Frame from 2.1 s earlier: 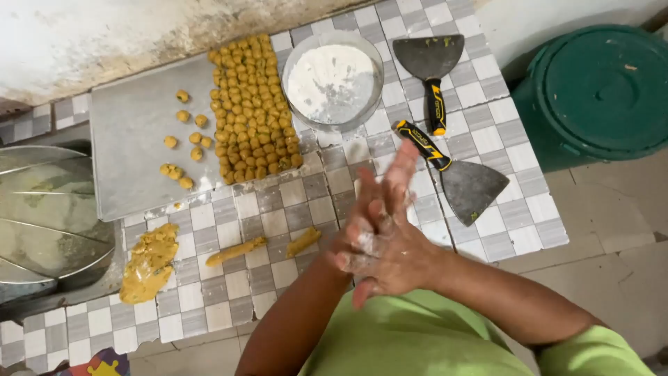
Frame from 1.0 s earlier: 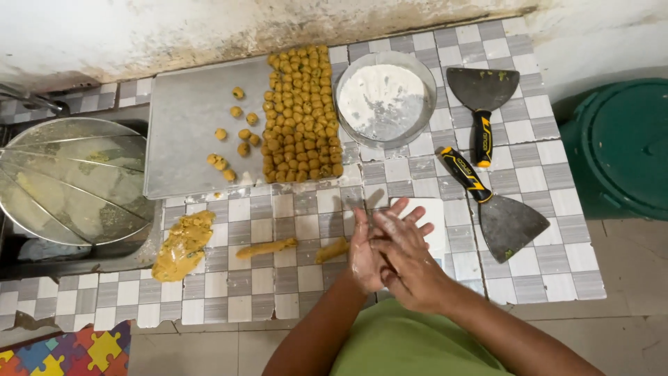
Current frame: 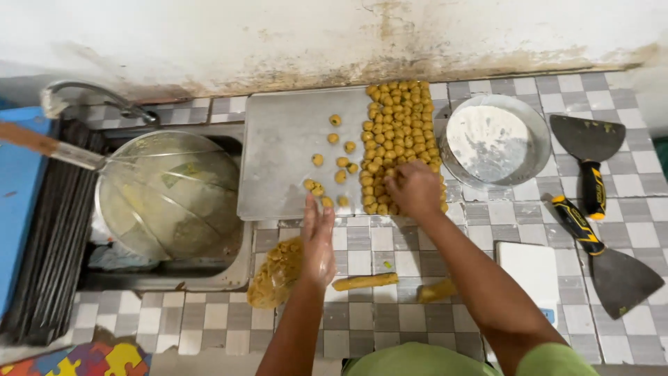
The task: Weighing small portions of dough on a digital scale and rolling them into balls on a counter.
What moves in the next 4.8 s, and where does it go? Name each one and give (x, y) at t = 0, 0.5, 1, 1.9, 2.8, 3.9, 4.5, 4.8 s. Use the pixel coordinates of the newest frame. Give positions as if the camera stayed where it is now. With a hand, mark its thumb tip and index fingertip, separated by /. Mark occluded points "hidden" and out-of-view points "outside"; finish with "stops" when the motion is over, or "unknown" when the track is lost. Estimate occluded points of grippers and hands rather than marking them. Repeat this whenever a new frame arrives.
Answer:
short yellow dough log: (435, 290) (435, 290) (435, 290) (435, 290) (458, 301) (436, 284) (488, 311) (457, 313)
small yellow dough piece: hidden hidden hidden hidden (521, 295) (584, 290) (527, 238) (527, 238)
left hand: (329, 209)/(312, 194) (376, 244)/(372, 226) (386, 269)/(383, 249) (393, 279)/(386, 258) (467, 306)/(462, 298) (449, 298)/(445, 279) (502, 321)/(492, 312) (470, 325)/(470, 328)
right hand: (391, 185)/(399, 175) (574, 267)/(586, 246) (604, 279)/(619, 263) (438, 251)/(426, 231) (512, 301)/(509, 288) (582, 285)/(605, 261) (495, 318)/(503, 309) (483, 329)/(480, 316)

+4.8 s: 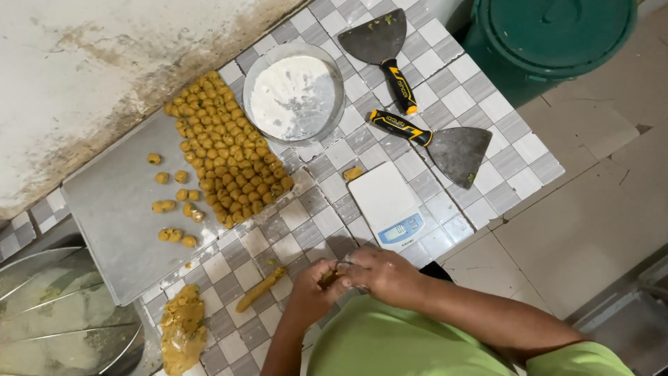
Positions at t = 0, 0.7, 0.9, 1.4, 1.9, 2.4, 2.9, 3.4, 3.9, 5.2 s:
short yellow dough log: (334, 275) (306, 276) (305, 269) (331, 258) (328, 266) (335, 261) (331, 268) (330, 266) stops
small yellow dough piece: (353, 173) (357, 160) (358, 156) (415, 179) (369, 187) (369, 187) (369, 187) (369, 187) hidden hidden
small yellow dough piece: hidden hidden (390, 194) (390, 194) (391, 194) (445, 180) (425, 203) hidden hidden hidden
left hand: (346, 280)/(347, 282) (320, 272)/(325, 268) (311, 271)/(313, 260) (337, 265)/(333, 249) (332, 274)/(330, 260) (340, 268)/(339, 255) (333, 284)/(332, 263) (259, 288)/(303, 276) (120, 296)/(148, 251) outside/(198, 367)
right hand: (356, 277)/(341, 270) (347, 172)/(348, 165) (353, 148)/(350, 151) (412, 183)/(407, 175) (394, 201)/(390, 181) (452, 176)/(456, 173) (420, 204)/(417, 203) (271, 341)/(246, 298) (328, 200)/(332, 166) (291, 236)/(295, 191)

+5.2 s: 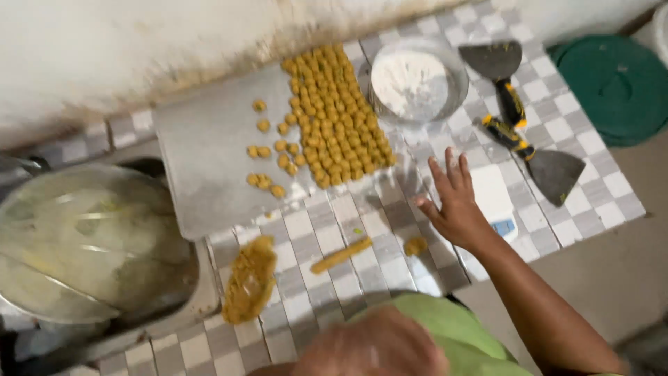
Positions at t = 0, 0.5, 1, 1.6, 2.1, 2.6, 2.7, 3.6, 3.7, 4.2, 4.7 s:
short yellow dough log: (415, 247) (415, 247) (415, 247) (456, 239) (427, 223) (433, 235) (445, 231) (435, 231) (434, 231) (429, 231) (432, 237)
small yellow dough piece: hidden hidden hidden hidden (507, 184) (492, 185) (492, 185) (514, 207) (518, 210) (491, 186) (490, 187)
right hand: (416, 201)/(430, 159) (465, 222)/(472, 180) (523, 197)/(524, 157) (490, 243)/(471, 208) (505, 200)/(496, 176) (521, 178)/(518, 155) (511, 187)/(504, 167) (515, 213)/(507, 203) (517, 209)/(516, 209) (515, 181)/(509, 170) (498, 195)/(491, 181)

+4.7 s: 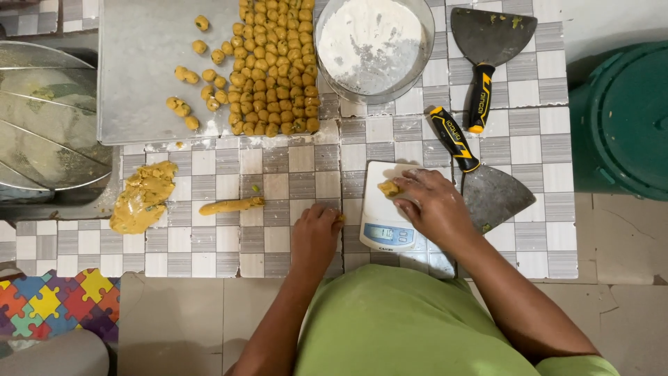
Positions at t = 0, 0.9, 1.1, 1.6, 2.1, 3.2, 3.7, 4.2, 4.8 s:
short yellow dough log: (339, 219) hidden hidden (317, 208) hidden (320, 212) (325, 207) stops
small yellow dough piece: (388, 188) (396, 194) (397, 190) (396, 189) (377, 208) (399, 199) (391, 202) hidden hidden
left hand: (338, 224)/(335, 215) (336, 202)/(338, 199) (321, 205)/(329, 198) (327, 216)/(321, 194) (372, 217)/(367, 207) (327, 224)/(325, 199) (336, 216)/(313, 183) (326, 239)/(340, 210) (49, 171)/(85, 120)
right hand: (396, 200)/(393, 182) (398, 204)/(397, 191) (415, 191)/(414, 175) (404, 199)/(402, 182) (380, 212)/(377, 203) (412, 202)/(409, 186) (390, 210)/(384, 205) (256, 312)/(251, 263) (249, 112)/(255, 59)

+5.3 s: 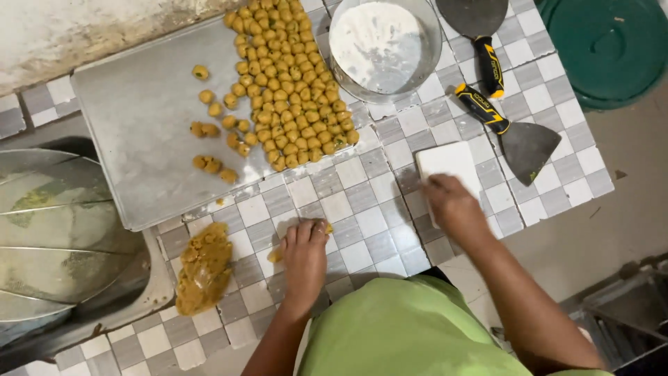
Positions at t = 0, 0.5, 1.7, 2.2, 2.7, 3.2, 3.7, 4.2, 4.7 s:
long yellow dough log: (301, 241) (337, 245) (358, 242) stops
short yellow dough log: (423, 186) (463, 181) (463, 181) (463, 181) (459, 190) (416, 212) (363, 238) hidden hidden
small yellow dough piece: hidden hidden hidden (357, 218) (356, 204) (356, 204) (356, 204) (354, 219) (350, 214)
left hand: (327, 238)/(324, 223) (352, 249)/(348, 238) (409, 216)/(409, 214) (358, 223)/(356, 218) (382, 224)/(374, 203) (326, 217)/(381, 193) (347, 225)/(337, 198) (358, 226)/(355, 214) (348, 219)/(346, 209)
right hand: (426, 199)/(416, 190) (357, 249)/(350, 232) (434, 209)/(439, 206) (495, 172)/(498, 155) (446, 202)/(445, 176) (363, 307)/(337, 246) (376, 220)/(352, 214) (363, 216)/(360, 198) (426, 195)/(423, 176)

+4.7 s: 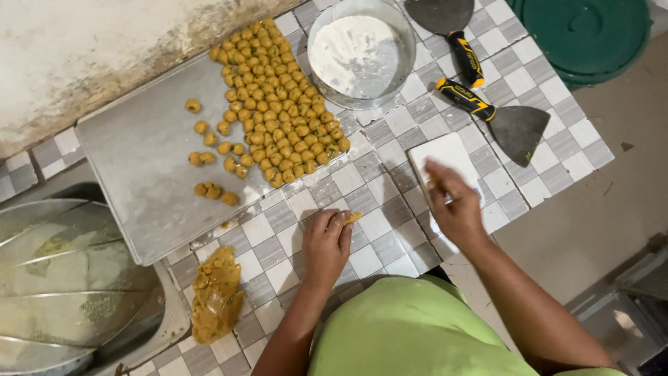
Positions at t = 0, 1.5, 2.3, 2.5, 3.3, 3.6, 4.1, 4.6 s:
small yellow dough piece: (353, 218) (413, 209) (439, 181) (444, 176) (444, 176) (444, 176) (464, 137) hidden
small yellow dough piece: (430, 184) (448, 149) (448, 149) (444, 149) hidden hidden (452, 150) (452, 150)
left hand: (351, 223)/(348, 214) (381, 248)/(374, 235) (379, 227)/(376, 220) (389, 223)/(392, 218) (443, 182)/(439, 181) (383, 196)/(378, 189) (356, 241)/(348, 241) (381, 213)/(396, 161)
right hand: (424, 187)/(418, 169) (426, 216)/(418, 211) (443, 180)/(438, 160) (449, 151)/(442, 141) (455, 178)/(455, 173) (456, 160)/(450, 143) (461, 148)/(454, 133) (399, 256)/(373, 198)

